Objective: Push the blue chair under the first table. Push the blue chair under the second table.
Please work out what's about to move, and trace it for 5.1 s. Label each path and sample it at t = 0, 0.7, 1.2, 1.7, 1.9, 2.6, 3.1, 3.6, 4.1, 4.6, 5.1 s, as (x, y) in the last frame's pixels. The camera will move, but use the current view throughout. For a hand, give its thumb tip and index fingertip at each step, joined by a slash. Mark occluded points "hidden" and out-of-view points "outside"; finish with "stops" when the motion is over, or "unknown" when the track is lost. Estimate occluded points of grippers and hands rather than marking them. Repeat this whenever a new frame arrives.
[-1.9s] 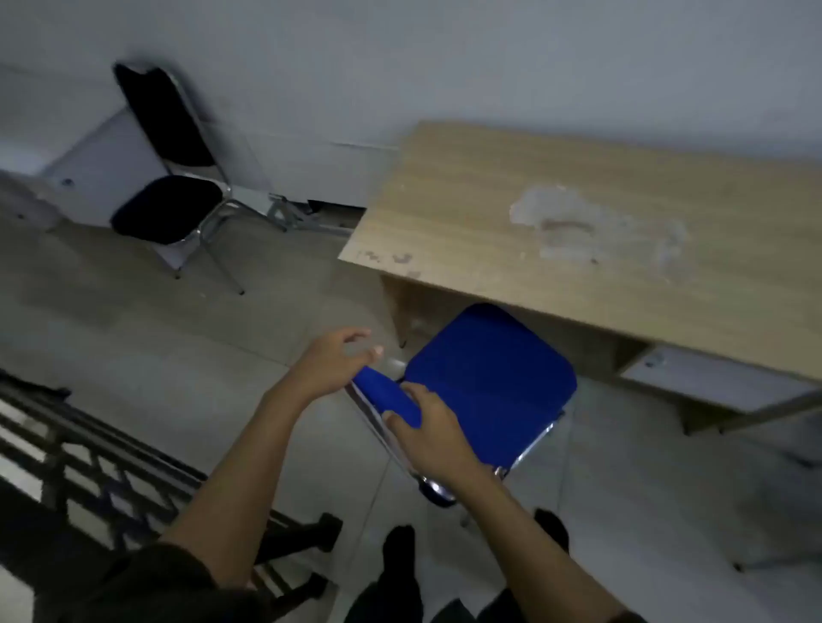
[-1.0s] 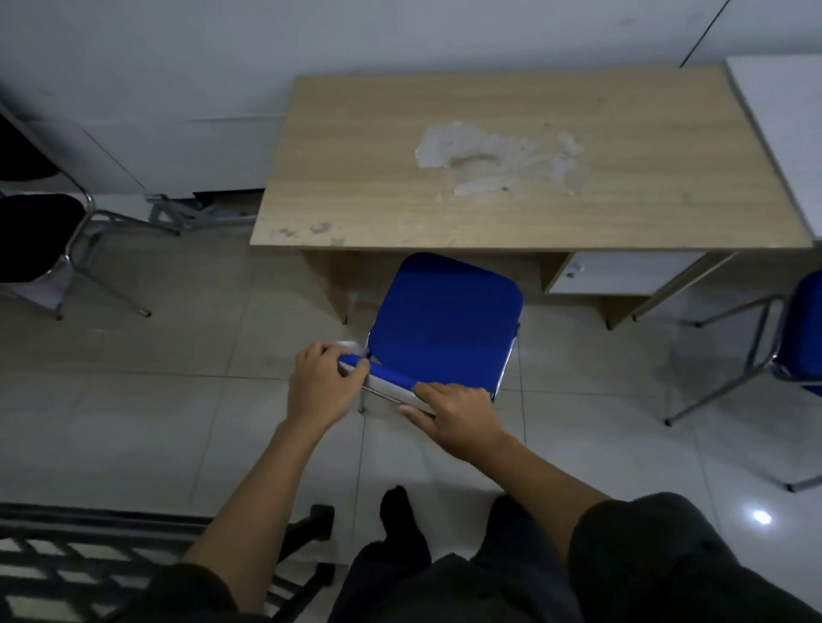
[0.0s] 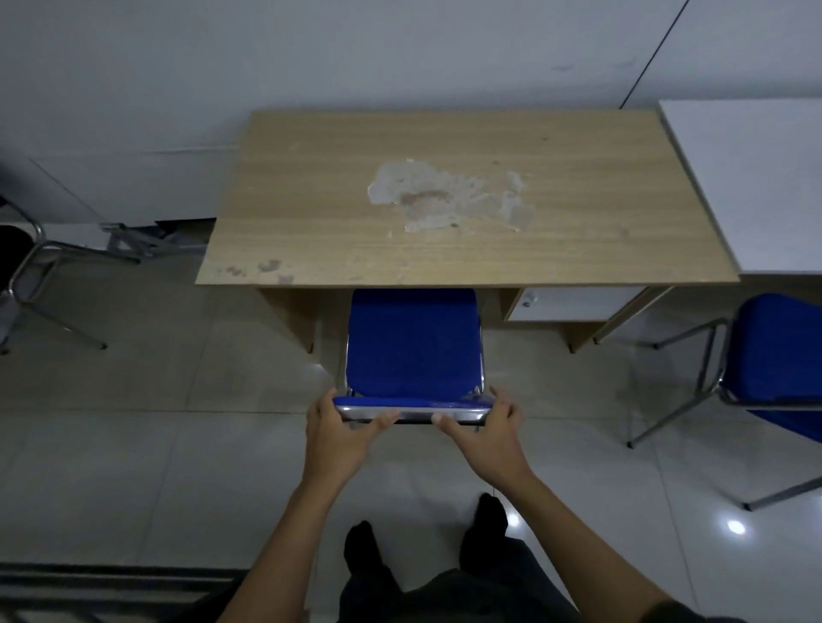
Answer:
blue chair with chrome frame: (414, 355) (400, 322) (394, 317) (398, 312) (395, 315) (430, 311) stops
blue chair with chrome frame: (780, 360) (780, 360) (780, 360) (780, 360) (780, 360) (780, 360) (780, 360) (780, 360) (778, 378) (792, 375) (819, 366)
left hand: (398, 412)/(354, 392) (373, 321)/(320, 312) (369, 281)/(316, 280) (373, 286)/(336, 274) (426, 291)/(405, 273) outside outside outside outside outside outside
right hand: (434, 419)/(482, 385) (410, 329)/(459, 310) (405, 287)/(455, 277) (421, 291)/(449, 279) (456, 296)/(476, 281) outside outside outside outside outside outside

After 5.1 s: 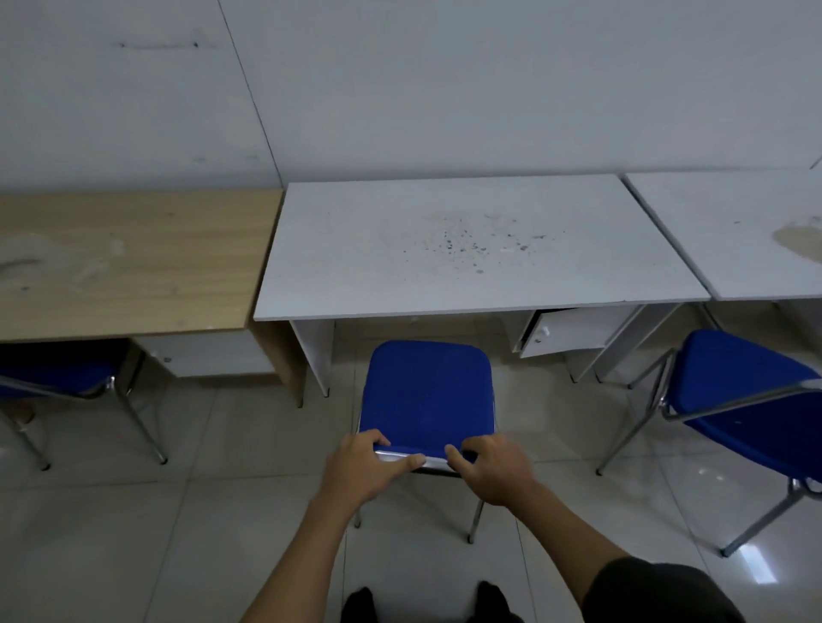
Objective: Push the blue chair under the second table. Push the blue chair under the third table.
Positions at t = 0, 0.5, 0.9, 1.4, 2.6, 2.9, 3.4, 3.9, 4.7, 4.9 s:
blue chair with chrome frame: (428, 403) (428, 406) (426, 392) (422, 373) (415, 358) (412, 358) (429, 344) stops
left hand: (426, 456)/(393, 455) (455, 460)/(395, 440) (449, 426)/(407, 413) (437, 362)/(400, 355) (433, 293)/(400, 297) (469, 303)/(450, 298) (712, 318)/(690, 310) outside outside outside
right hand: (448, 444)/(472, 470) (482, 460)/(502, 441) (481, 428)/(501, 406) (471, 361)/(485, 345) (461, 296)/(477, 288) (505, 288)/(509, 275) (777, 317)/(777, 301) outside outside outside

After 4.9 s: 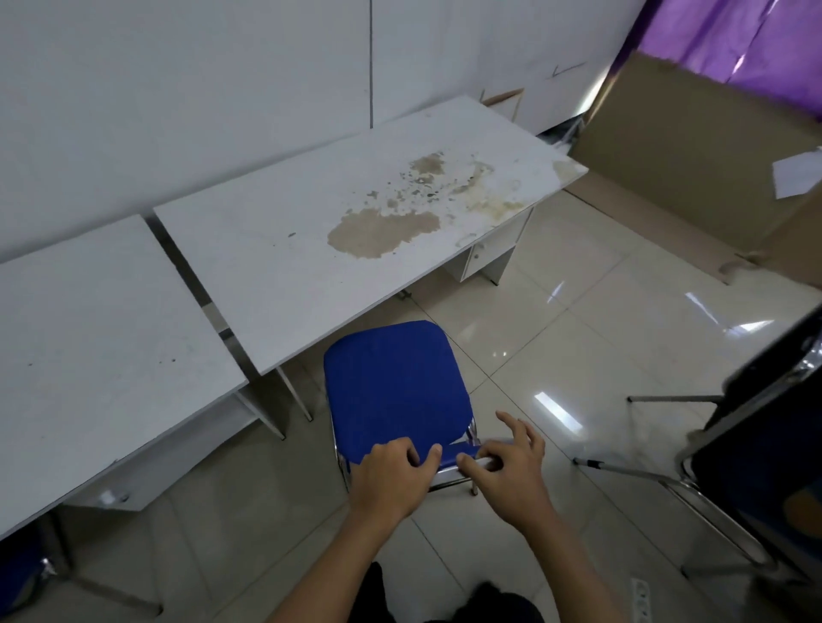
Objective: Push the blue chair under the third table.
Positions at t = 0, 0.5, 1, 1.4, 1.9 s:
blue chair with chrome frame: (399, 398) (407, 378) (413, 377) (403, 363) (390, 347)
left hand: (440, 445)/(415, 470) (495, 388)/(478, 417) (535, 396)/(485, 405) (512, 366)/(470, 376) (469, 315)/(432, 330)
right hand: (457, 460)/(472, 469) (514, 400)/(526, 405) (545, 388)/(532, 356) (515, 366)/(519, 343) (470, 315)/(477, 297)

